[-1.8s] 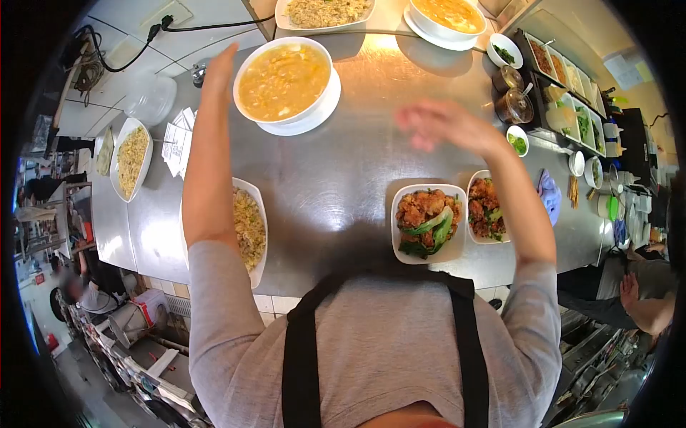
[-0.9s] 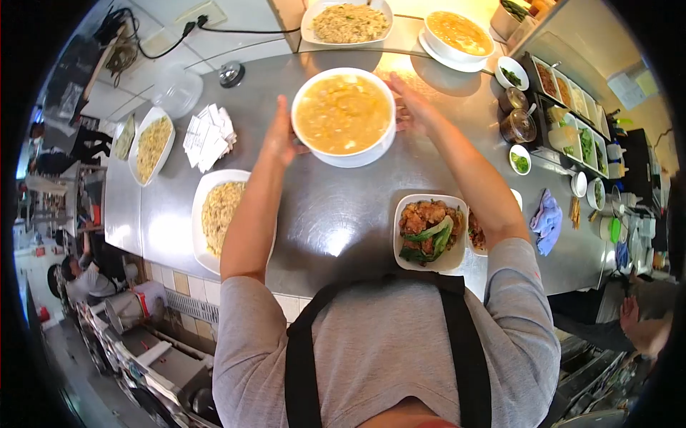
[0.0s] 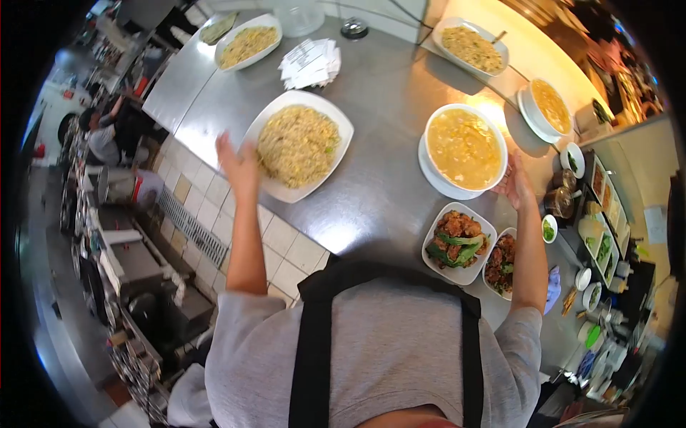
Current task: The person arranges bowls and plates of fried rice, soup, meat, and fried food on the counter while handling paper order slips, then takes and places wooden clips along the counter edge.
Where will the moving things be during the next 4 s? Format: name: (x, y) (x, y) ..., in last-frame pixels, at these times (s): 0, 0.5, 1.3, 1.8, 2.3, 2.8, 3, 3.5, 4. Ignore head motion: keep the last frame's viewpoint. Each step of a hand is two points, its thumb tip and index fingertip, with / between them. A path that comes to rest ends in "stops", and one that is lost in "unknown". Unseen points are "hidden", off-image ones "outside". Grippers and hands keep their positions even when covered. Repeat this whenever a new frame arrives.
square white plate of fried rice: (297, 146) (341, 120) (415, 75) (416, 76) (383, 90) (319, 62) (320, 79) (332, 135) (327, 147)
white plate of fried rice with a wooden clip: (472, 48) (472, 48) (472, 48) (472, 48) (464, 56) (449, 63) (441, 66) (413, 79) (404, 84)
left hand: (253, 144)/(232, 134) (302, 148)/(280, 123) (392, 96)/(367, 75) (395, 99)/(377, 80) (352, 115)/(341, 95) (296, 87)/(284, 74) (292, 106)/(282, 91) (298, 170)/(288, 150) (284, 191)/(266, 166)
right hand: (517, 151)/(497, 152) (517, 157)/(499, 160) (491, 178)/(488, 176) (488, 81)/(481, 71) (464, 84)/(454, 76) (448, 94)/(433, 87) (436, 94)/(423, 88) (399, 112)/(391, 111) (476, 158)/(478, 142)

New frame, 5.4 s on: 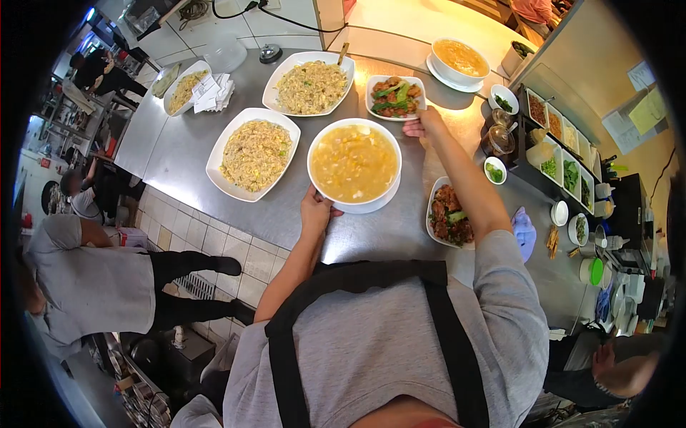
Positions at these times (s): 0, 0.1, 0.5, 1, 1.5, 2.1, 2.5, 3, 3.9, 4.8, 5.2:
white bowl of yellow soup on a saucer: (354, 163) (350, 167) (342, 173) stops
small white dish of meat and greens: (396, 97) (385, 97) (376, 99) stops
small white dish of meat and greens: (450, 214) (450, 214) (450, 214) (446, 179) (434, 124) stops
left hand: (333, 194)/(327, 182) (330, 199)/(325, 190) (317, 202)/(318, 194) (319, 206)/(312, 189) (313, 210)/(310, 190) (291, 206)/(292, 196) (294, 207)/(295, 198) (294, 208)/(296, 199) (296, 209)/(296, 200) (293, 228)/(296, 224) (296, 264)/(296, 258)
right hand: (414, 113)/(410, 109) (405, 113)/(401, 110) (495, 191)/(500, 187) (463, 203)/(472, 185) (455, 146)/(460, 134) unknown

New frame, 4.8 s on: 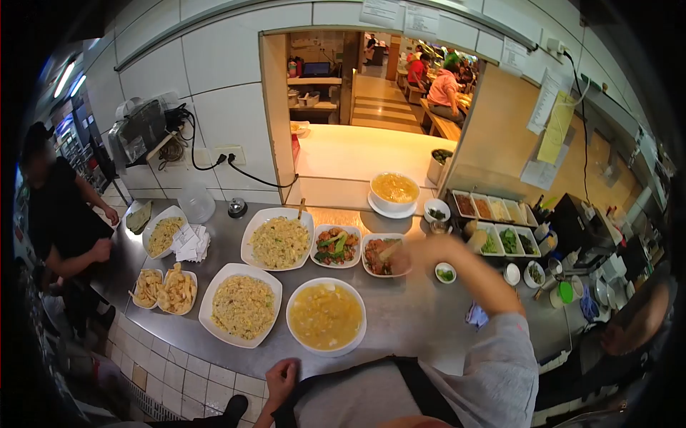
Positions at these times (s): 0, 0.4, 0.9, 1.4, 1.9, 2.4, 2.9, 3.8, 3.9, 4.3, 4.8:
white dish of pale fried food: (177, 290) (177, 290) (177, 290) (177, 290) (177, 290) (177, 295) (235, 319) (405, 318) stops
left hand: (293, 365)/(294, 362) (301, 394)/(299, 390) (312, 358)/(307, 346) (312, 345)/(302, 330) (179, 318)/(173, 313) (169, 307)/(172, 308) (208, 328)/(213, 323) (387, 339)/(390, 329) (372, 347)/(377, 337) (204, 320)/(205, 313) (153, 314)/(156, 315)
right hand: (397, 268)/(381, 254) (440, 343)/(445, 328) (410, 269)/(410, 261) (400, 279)/(400, 272) (420, 305)/(416, 302) (423, 318)/(419, 314) (433, 253)/(428, 247) (413, 50)/(415, 28) (410, 43)/(411, 23) (411, 41)/(407, 21) (413, 228)/(395, 204)

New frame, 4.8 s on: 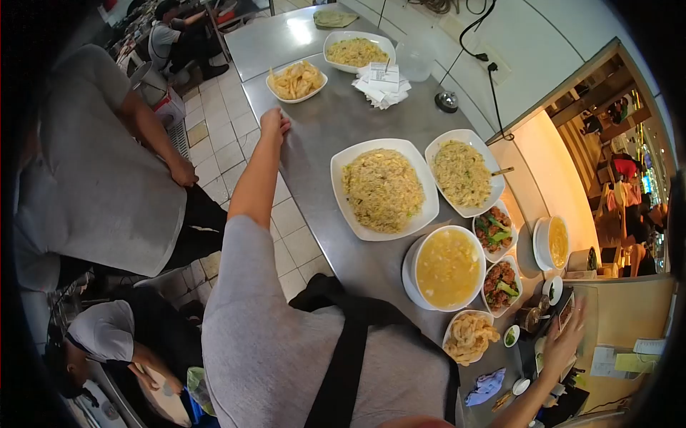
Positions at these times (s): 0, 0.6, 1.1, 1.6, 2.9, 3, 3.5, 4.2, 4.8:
white dish of pale fried food: (469, 336) (469, 336) (469, 337) (483, 371) (484, 369) (484, 369) (478, 369) (484, 371) (486, 368)
white dish of pale fried food: (296, 80) (294, 80) (406, 269) (455, 349) (470, 330) stops
blue cloth: (486, 387) (486, 387) (486, 387) (486, 387) (486, 387) (486, 387) (486, 387) (458, 400) (456, 406)
bunch of wooden clips: (502, 400) (502, 400) (502, 400) (502, 400) (502, 400) (502, 400) (502, 400) (502, 400) (478, 393)
left hand: (279, 108)/(280, 110) (278, 94)/(281, 92) (358, 283)/(372, 257) (430, 360)/(438, 347) (466, 374)/(468, 367) (466, 374)/(467, 368) (460, 374)/(464, 366) (467, 391)/(470, 369) (415, 366)/(417, 359)
right hand: (566, 319)/(583, 296) (454, 386)/(452, 378) (477, 359)/(481, 347) (475, 391)/(485, 382) (482, 388)/(483, 388) (482, 389)/(482, 389) (489, 404)/(492, 402) (460, 420)/(465, 415) (499, 413)/(500, 411)

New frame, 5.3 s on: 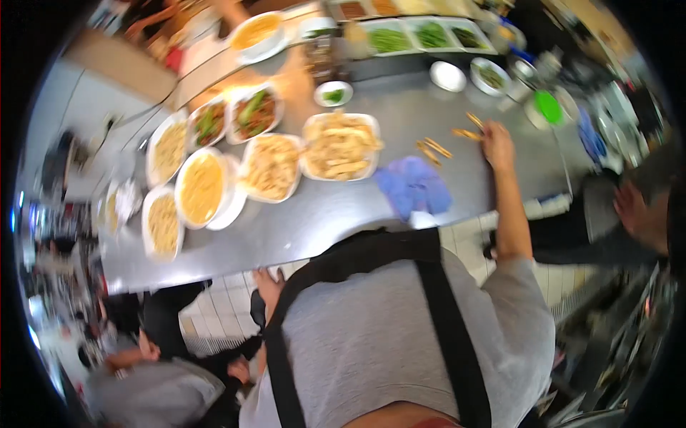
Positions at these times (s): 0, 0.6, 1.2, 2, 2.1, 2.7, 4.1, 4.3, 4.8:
blue cloth: (414, 187) (414, 187) (414, 187) (414, 187) (400, 181) (543, 180) (500, 132) stops
bunch of wooden clips: (443, 144) (436, 137) (455, 146) (454, 129) (459, 133) stops
wooden clip: (214, 85) (214, 85) (216, 88) hidden hidden hidden (163, 118) stops
left hand: (281, 268)/(269, 263) (188, 129)/(191, 118) (217, 86)/(214, 86) (435, 125)/(436, 103) (427, 150)/(427, 131) (376, 242)/(379, 224) (141, 183)/(140, 177) (148, 180)/(154, 174) (149, 175)/(155, 168)
right hand: (488, 131)/(488, 131) (427, 143)/(428, 129) (449, 146)/(453, 135) (463, 145)/(468, 135) (417, 194)/(417, 178) (546, 201)/(550, 193) (207, 143)/(208, 138) (203, 133)/(207, 129) (240, 104)/(240, 106)

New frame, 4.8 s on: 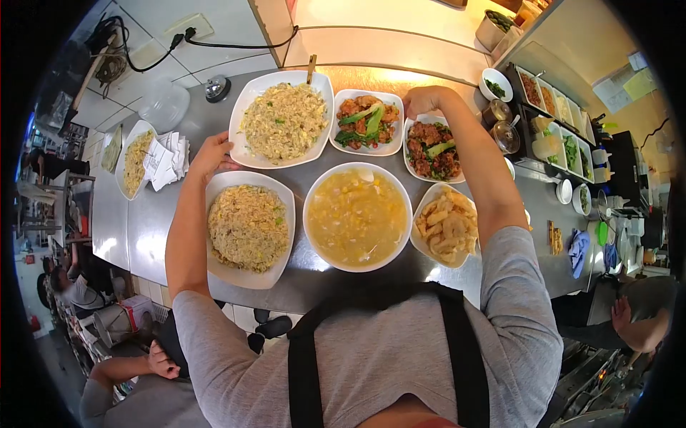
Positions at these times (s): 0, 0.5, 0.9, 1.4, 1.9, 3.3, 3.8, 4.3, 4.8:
square white plate of fried rice: (247, 228) (247, 228) (247, 228) (247, 228) (247, 228) (247, 228) (247, 228) (246, 231) (283, 135)
white plate of fried rice with a wooden clip: (283, 120) (298, 99) (324, 70) (330, 46) stops
small white dish of meat and greens: (367, 122) (380, 116) (402, 78) (405, 52) (410, 46) stops
small white dish of meat and greens: (433, 149) (433, 149) (433, 149) (433, 149) (449, 145) (457, 53) stops
wooden clip: (409, 117) (409, 117) (409, 117) (409, 117) (441, 129) hidden hidden hidden hidden
left hand: (233, 144)/(239, 136) (247, 119)/(253, 110) (276, 87)/(284, 79) (287, 67)/(278, 63) (406, 140)/(397, 133) (428, 105)/(418, 105) (241, 223)/(226, 199) (226, 270)/(229, 260) (256, 170)/(260, 163)
right hand: (412, 122)/(401, 118) (406, 98)/(415, 106) (426, 66)/(430, 80) (437, 49)/(432, 44) (461, 125)/(453, 120) (441, 105)/(431, 100) (575, 197)/(576, 186) (508, 206)/(511, 208) (506, 246)/(506, 241)

